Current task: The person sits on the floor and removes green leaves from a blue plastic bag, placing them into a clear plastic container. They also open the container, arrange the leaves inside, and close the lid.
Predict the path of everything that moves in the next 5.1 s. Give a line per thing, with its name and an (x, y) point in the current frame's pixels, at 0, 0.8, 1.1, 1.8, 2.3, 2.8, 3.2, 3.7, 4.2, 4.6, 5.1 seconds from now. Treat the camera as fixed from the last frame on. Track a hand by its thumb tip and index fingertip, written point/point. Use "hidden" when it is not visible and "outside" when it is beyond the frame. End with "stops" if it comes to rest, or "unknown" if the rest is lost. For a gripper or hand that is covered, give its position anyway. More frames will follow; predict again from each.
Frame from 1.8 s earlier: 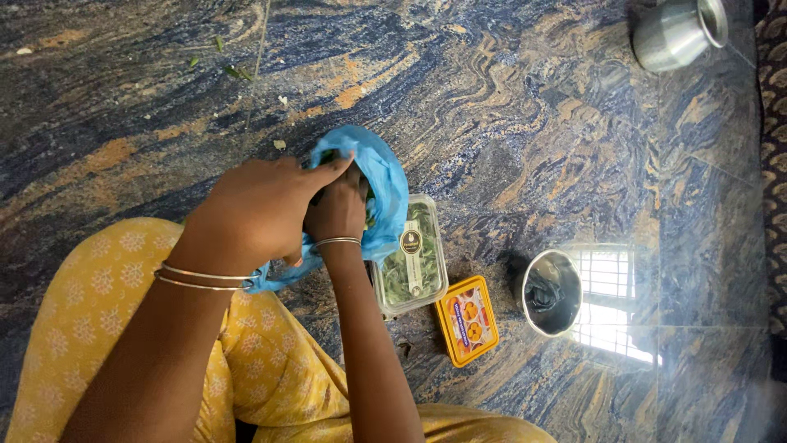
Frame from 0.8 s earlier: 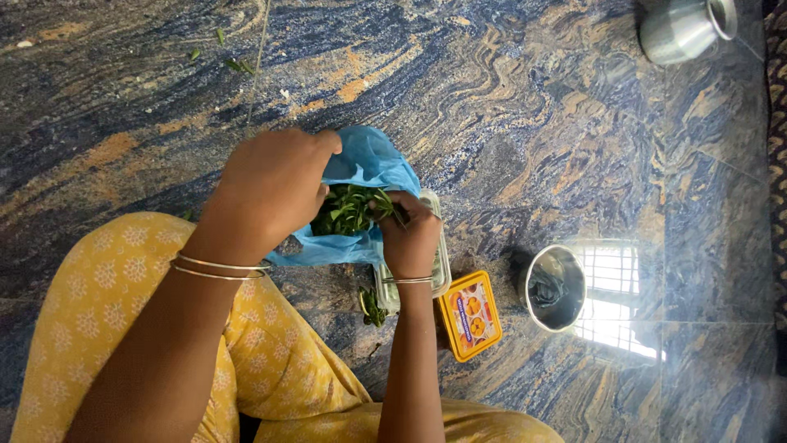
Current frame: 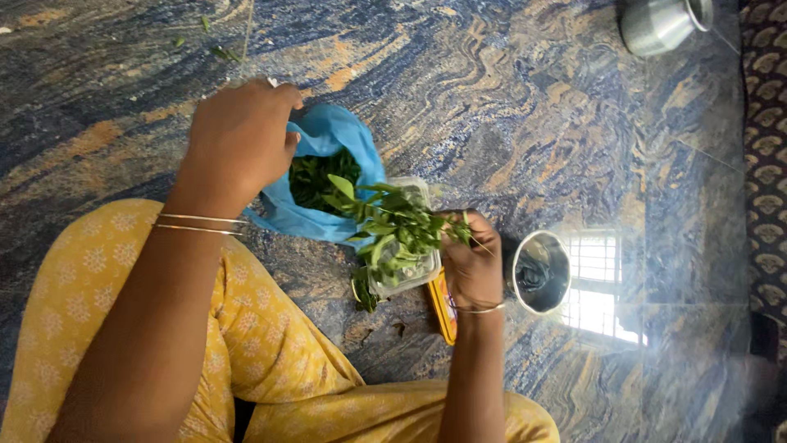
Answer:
blue plastic bag: (320, 175) (299, 144) stops
clear lidded plastic container: (402, 239) (419, 221) (446, 204) stops
bunch of green leafy sprigs: (403, 224) (338, 297) (336, 288) (337, 247) (362, 249) stops
left hand: (298, 136)/(297, 100) (395, 241)/(382, 235) (383, 215)/(375, 217) (354, 209)/(361, 201) (389, 226)/(395, 222) (361, 215)/(365, 215) (401, 206)/(397, 210) (411, 201)/(409, 196) (402, 218)/(401, 218) (406, 187)/(397, 194) (361, 234)/(361, 229)
right hand: (442, 234)/(446, 220) (361, 293)/(364, 290) (358, 278)/(360, 276) (390, 245)/(388, 236) (413, 233)/(412, 224) (396, 242)/(390, 237) (431, 231)/(430, 227) (419, 235)/(418, 229) (407, 220)/(395, 225) (416, 227)/(410, 242) (433, 230)/(423, 224)

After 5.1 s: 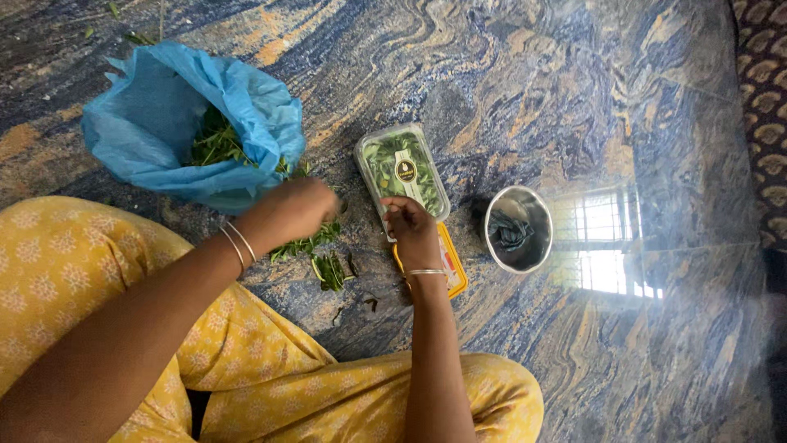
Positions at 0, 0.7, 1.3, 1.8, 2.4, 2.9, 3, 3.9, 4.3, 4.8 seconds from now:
green leafy sprig: hidden (354, 228) (357, 226) (344, 218) (362, 251) (367, 250) (372, 247) hidden hidden hidden
left hand: (321, 223)/(321, 218) (360, 200)/(361, 189) (348, 193)/(342, 188) (338, 184)/(331, 181) (360, 206)/(359, 196) (354, 199)/(349, 197) (359, 200)/(348, 193) (291, 113)/(289, 113) (322, 232)/(325, 236) (327, 246)/(334, 237)
right hand: (392, 209)/(383, 205) (377, 193)/(363, 193) (367, 202)/(367, 199) (369, 194)/(364, 201) (377, 194)/(365, 203) (361, 200)/(356, 210) (365, 199)/(362, 212) (438, 235)/(432, 232) (362, 229)/(368, 225) (358, 233)/(358, 236)

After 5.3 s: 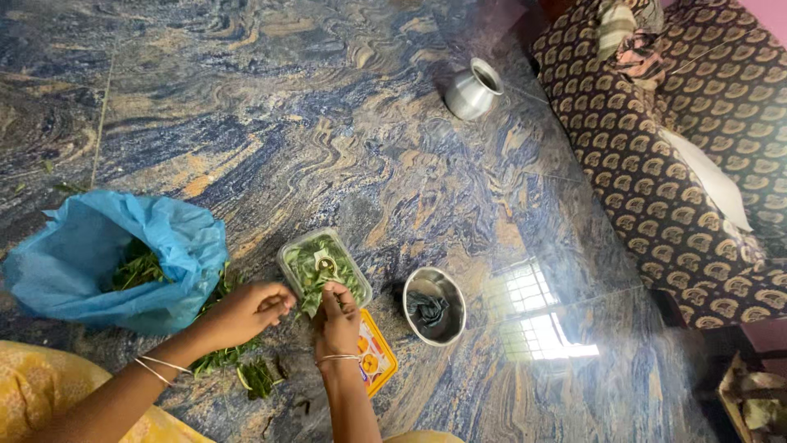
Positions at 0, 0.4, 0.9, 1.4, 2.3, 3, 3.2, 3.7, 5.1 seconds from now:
green leafy sprig: (315, 293) (319, 288) (314, 294) (281, 294) hidden hidden hidden hidden hidden
left hand: (288, 311)/(288, 308) (296, 312)/(294, 318) (277, 305)/(272, 303) (276, 301)/(281, 284) (231, 238)/(231, 229) (263, 345)/(277, 338) (266, 329)/(265, 333) (293, 302)/(296, 295) (263, 317)/(267, 319)
right hand: (328, 287)/(326, 292) (332, 286)/(332, 285) (312, 288)/(320, 272) (277, 301)/(280, 307) (335, 303)/(339, 306) (318, 309)/(311, 310) (318, 308)/(311, 311) (303, 290)/(299, 291) (321, 292)/(316, 304)

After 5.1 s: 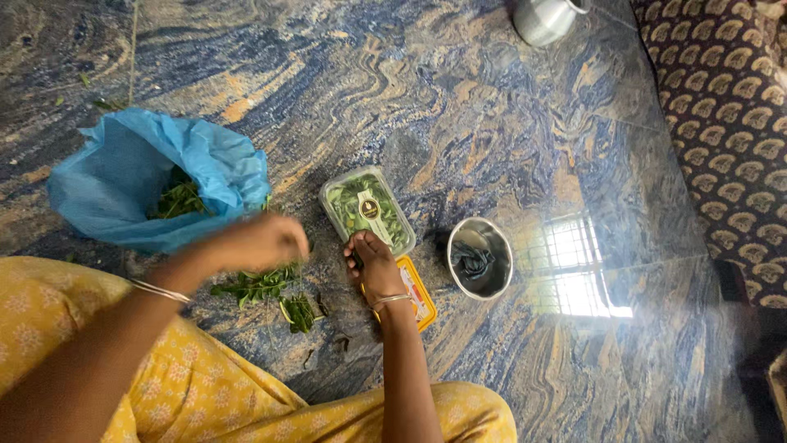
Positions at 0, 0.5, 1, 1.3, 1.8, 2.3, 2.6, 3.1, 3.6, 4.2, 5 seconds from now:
green leafy sprig: hidden hidden hidden hidden (304, 268) (320, 273) (323, 278) (316, 272) (318, 258) hidden hidden
left hand: (297, 254)/(300, 256) (297, 296)/(298, 289) (299, 273)/(303, 269) (294, 272)/(292, 266) (319, 240)/(320, 233) (319, 231)/(316, 226) (320, 234)/(317, 229) (324, 222)/(315, 222) (277, 170)/(270, 173) (307, 261)/(306, 258) (322, 240)/(306, 241)
right hand: (358, 235)/(353, 247) (350, 240)/(344, 244) (349, 240)/(342, 247) (347, 239)/(341, 246) (326, 233)/(322, 246) (330, 237)/(326, 245) (324, 240)/(320, 247) (327, 232)/(320, 249) (321, 232)/(314, 251) (355, 228)/(349, 241) (334, 232)/(324, 236)

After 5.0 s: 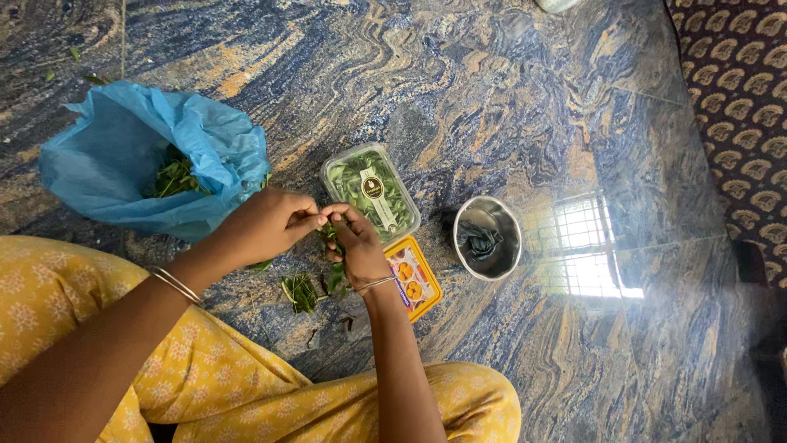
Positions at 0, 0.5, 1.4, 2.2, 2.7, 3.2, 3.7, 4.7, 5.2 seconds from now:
green leafy sprig: hidden hidden hidden hidden (326, 250) (308, 243) (325, 232) hidden hidden
left hand: (323, 222)/(307, 223) (323, 210)/(311, 212) (265, 228)/(275, 228) (322, 262)/(311, 259) (315, 233)/(310, 236) (320, 226)/(323, 220) (305, 177)/(301, 175) (299, 267)/(304, 261) (285, 214)/(284, 212)
right hand: (336, 214)/(325, 217) (323, 223)/(316, 232) (377, 217)/(373, 238) (350, 215)/(338, 217) (335, 215)/(333, 221) (323, 223)/(325, 232) (334, 210)/(326, 229) (373, 220)/(368, 232) (335, 222)/(322, 224)

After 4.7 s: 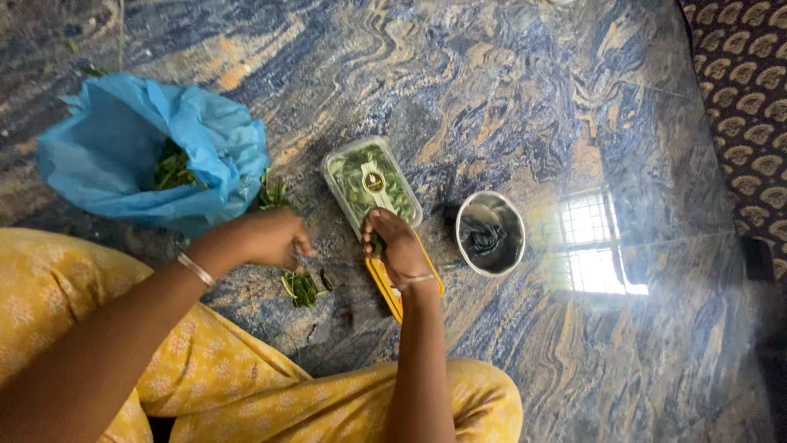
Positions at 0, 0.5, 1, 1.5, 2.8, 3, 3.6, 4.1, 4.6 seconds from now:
green leafy sprig: hidden hidden hidden hidden (318, 229) (307, 229) (342, 246) (335, 210) hidden
left hand: (299, 261)/(305, 256) (286, 208)/(285, 207) (319, 214)/(314, 206) (309, 205)/(301, 199) (324, 205)/(324, 194) (327, 198)/(330, 189) (328, 190)/(317, 181) (298, 144)/(284, 141) (150, 41)/(144, 35)
right hand: (374, 214)/(369, 227) (336, 216)/(323, 219) (336, 202)/(326, 199) (328, 208)/(329, 212) (328, 206)/(330, 208) (323, 209)/(326, 208) (334, 202)/(336, 222) (340, 203)/(335, 225) (391, 208)/(386, 225)

